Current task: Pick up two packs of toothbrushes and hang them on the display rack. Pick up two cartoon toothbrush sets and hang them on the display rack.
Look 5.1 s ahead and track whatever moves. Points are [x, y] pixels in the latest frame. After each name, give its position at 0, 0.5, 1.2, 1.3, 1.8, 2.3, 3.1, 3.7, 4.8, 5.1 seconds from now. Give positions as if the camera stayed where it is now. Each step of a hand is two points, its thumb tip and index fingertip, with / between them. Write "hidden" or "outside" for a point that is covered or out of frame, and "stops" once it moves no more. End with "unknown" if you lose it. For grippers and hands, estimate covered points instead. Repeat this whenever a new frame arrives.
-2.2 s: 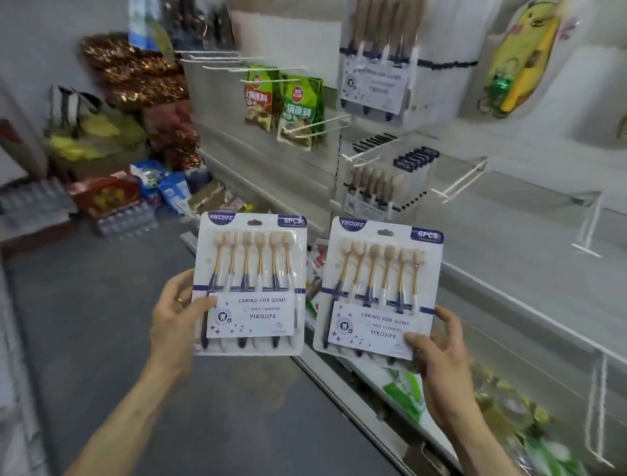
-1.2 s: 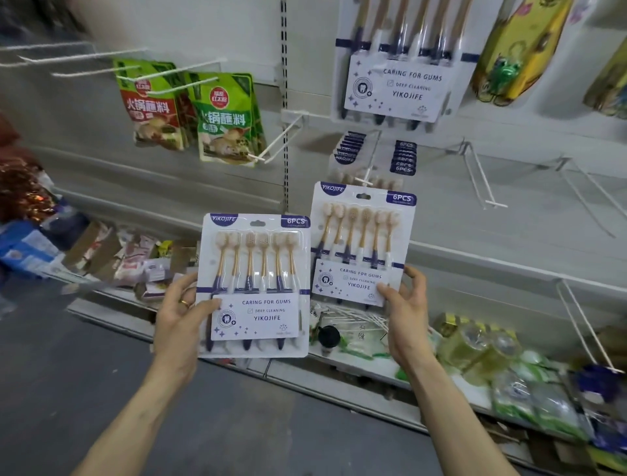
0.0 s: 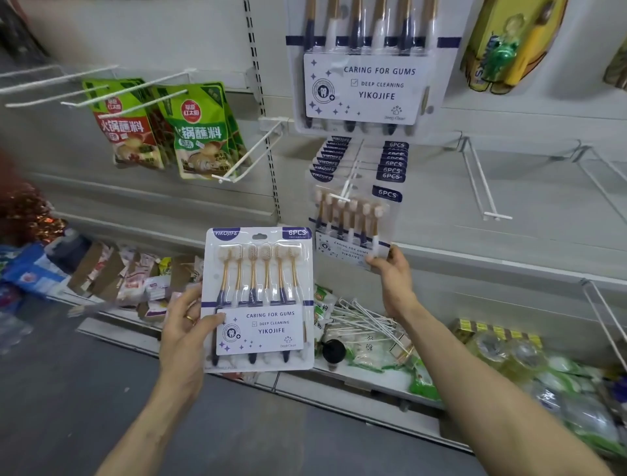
white six-pack of toothbrushes: [354, 226] [327, 188] [327, 188] [327, 188] [327, 188] hidden hidden hidden hidden hidden
white six-pack of toothbrushes: [260, 298] [299, 285] [336, 260] [337, 260] [340, 247] [346, 224] [347, 224] [347, 224] hidden hidden
left hand: [222, 317]/[211, 287] [260, 299]/[252, 273] [287, 243]/[294, 246] [288, 244]/[294, 245] [293, 236]/[299, 238] [303, 215]/[307, 217] [299, 258]/[300, 248] [505, 392]/[518, 347] unknown
right hand: [363, 260]/[371, 248] [374, 279]/[369, 272] [387, 248]/[382, 242] [388, 247]/[383, 241] [389, 239]/[384, 237] [389, 217]/[387, 217] [407, 262]/[408, 253] [549, 436]/[588, 391] unknown

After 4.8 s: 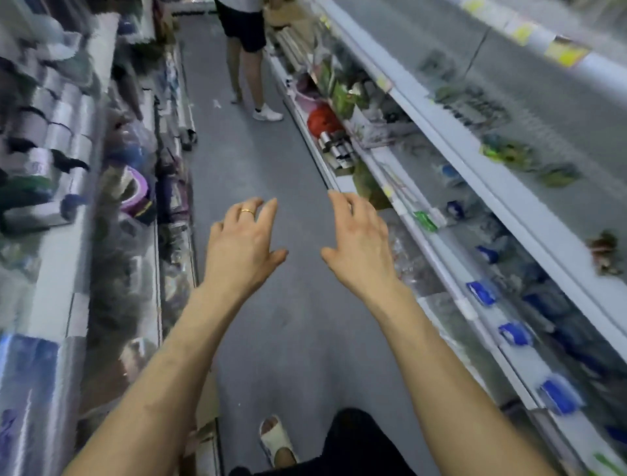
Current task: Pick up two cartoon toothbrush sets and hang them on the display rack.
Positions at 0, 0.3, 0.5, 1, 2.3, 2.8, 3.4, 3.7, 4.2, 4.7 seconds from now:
blue cartoon bear toothbrush set: hidden [498, 142] [498, 142] [498, 142] [508, 137] [508, 144] [490, 147] [485, 141] [477, 133] [511, 187]
green cartoon bear toothbrush set: hidden [509, 156] [509, 156] [509, 156] [509, 154] [510, 176] [505, 179] [502, 174] [502, 165] [527, 239]
left hand: [286, 255]/[270, 200] [329, 179]/[330, 132] [336, 143]/[340, 103] [365, 92]/[372, 71] [489, 137]/[502, 135] [494, 147]/[499, 139] [489, 151]/[485, 143] [484, 140]/[484, 136] [472, 128]/[475, 129] [502, 176]/[505, 181]
right hand: [326, 251]/[335, 192] [357, 186]/[377, 141] [370, 153]/[389, 118] [396, 107]/[424, 95] [485, 143]/[495, 151] [494, 166]/[516, 175] [488, 163]/[525, 174] [499, 163]/[509, 165] [501, 164]/[505, 154] [511, 233]/[520, 228]

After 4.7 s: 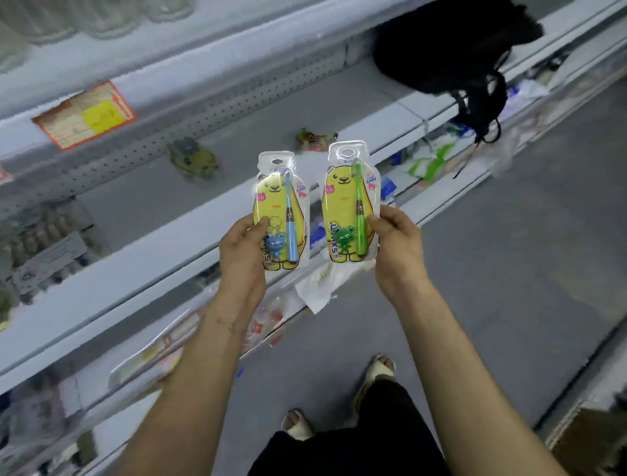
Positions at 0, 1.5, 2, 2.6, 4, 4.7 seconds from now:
blue cartoon bear toothbrush set: [280, 214] outside outside outside hidden hidden
green cartoon bear toothbrush set: [351, 204] outside outside outside hidden hidden
left hand: [268, 223]/[271, 220] outside outside outside unknown
right hand: [371, 221]/[368, 212] outside outside outside unknown

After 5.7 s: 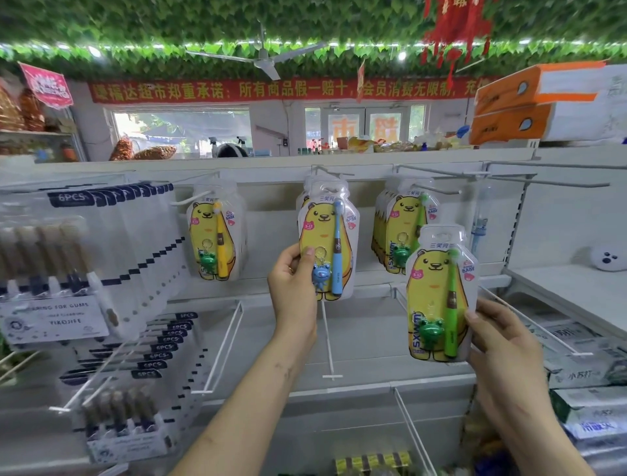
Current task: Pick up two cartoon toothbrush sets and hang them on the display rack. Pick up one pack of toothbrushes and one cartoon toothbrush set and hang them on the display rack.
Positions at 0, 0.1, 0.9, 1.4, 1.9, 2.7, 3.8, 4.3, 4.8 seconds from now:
blue cartoon bear toothbrush set: [327, 240] [324, 235] [319, 226] [319, 226] [319, 226] [319, 226] hidden hidden hidden
green cartoon bear toothbrush set: [441, 294] [443, 298] [463, 294] [460, 259] [448, 248] [417, 232] hidden hidden hidden
left hand: [308, 250]/[312, 245] [306, 243]/[310, 240] [306, 264]/[303, 252] [433, 285]/[444, 281] [418, 267]/[428, 265] [397, 251]/[398, 251] outside unknown
right hand: [470, 314]/[467, 301] [473, 316]/[470, 303] [497, 312]/[493, 301] [488, 278]/[490, 267] [475, 265]/[476, 256] [443, 247]/[440, 245] outside unknown

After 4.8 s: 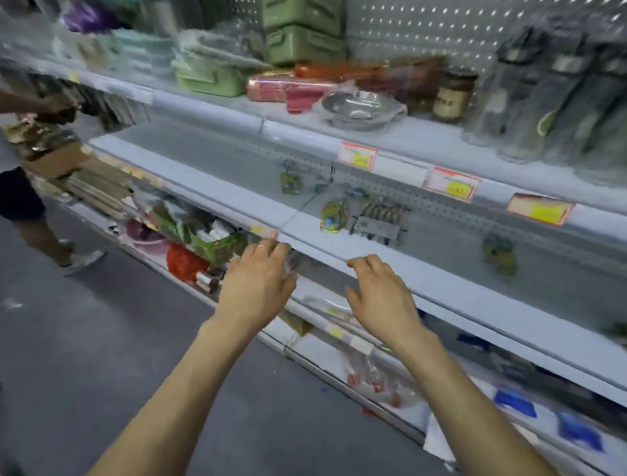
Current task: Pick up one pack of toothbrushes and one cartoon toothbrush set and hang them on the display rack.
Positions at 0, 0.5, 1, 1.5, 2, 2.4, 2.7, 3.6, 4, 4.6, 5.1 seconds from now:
white six-pack of toothbrushes: [379, 222] [379, 222] [375, 222] [370, 230] [367, 233] [364, 233] [357, 232] [465, 311] outside hidden hidden
blue cartoon bear toothbrush set: [334, 215] [334, 215] [336, 212] [331, 216] [328, 216] [323, 216] [319, 215] [399, 268] [623, 386] hidden hidden
left hand: [290, 276]/[283, 255] [323, 234]/[317, 225] [342, 225]/[328, 222] [333, 229]/[325, 219] [333, 231]/[322, 211] [320, 217]/[313, 206] [318, 220]/[315, 211] [386, 275]/[390, 270] [591, 384]/[590, 374] unknown
right hand: [353, 286]/[352, 264] [382, 251]/[390, 242] [372, 227]/[397, 227] [369, 239]/[394, 231] [373, 240]/[398, 224] [374, 237]/[398, 237] [368, 240]/[374, 233] [477, 352]/[494, 339] outside unknown

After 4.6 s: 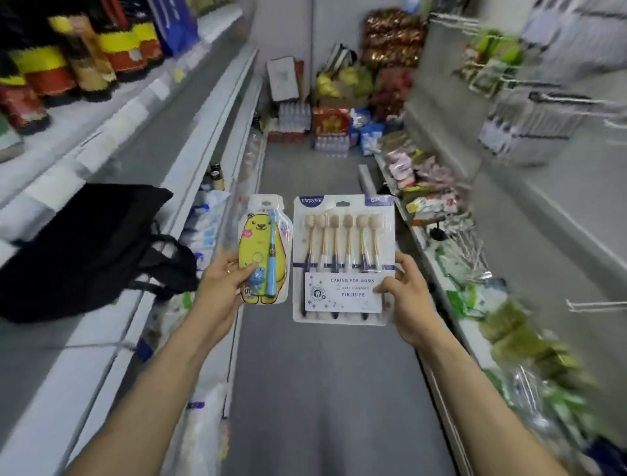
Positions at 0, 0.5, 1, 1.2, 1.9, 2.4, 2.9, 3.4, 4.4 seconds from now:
white six-pack of toothbrushes: [344, 259] [482, 165] [584, 114] [605, 107] [546, 91] [491, 115] [469, 129] [478, 117] [501, 125]
blue cartoon bear toothbrush set: [265, 251] [407, 151] [499, 103] [527, 90] [494, 79] [457, 86] [453, 91] [453, 90] [447, 90]
left hand: [255, 270]/[256, 259] [395, 160]/[396, 156] [481, 109]/[487, 106] [506, 95]/[515, 93] [479, 85]/[487, 82] [446, 90]/[450, 88] [442, 95]/[446, 94] [443, 94]/[446, 92] [436, 93]/[439, 92]
right hand: [380, 293]/[378, 263] [503, 205]/[517, 178] [590, 155]/[621, 132] [604, 148]/outside [544, 123]/[566, 101] [487, 138]/[499, 126] [466, 148]/[477, 140] [473, 135]/[485, 129] [488, 143]/[502, 142]

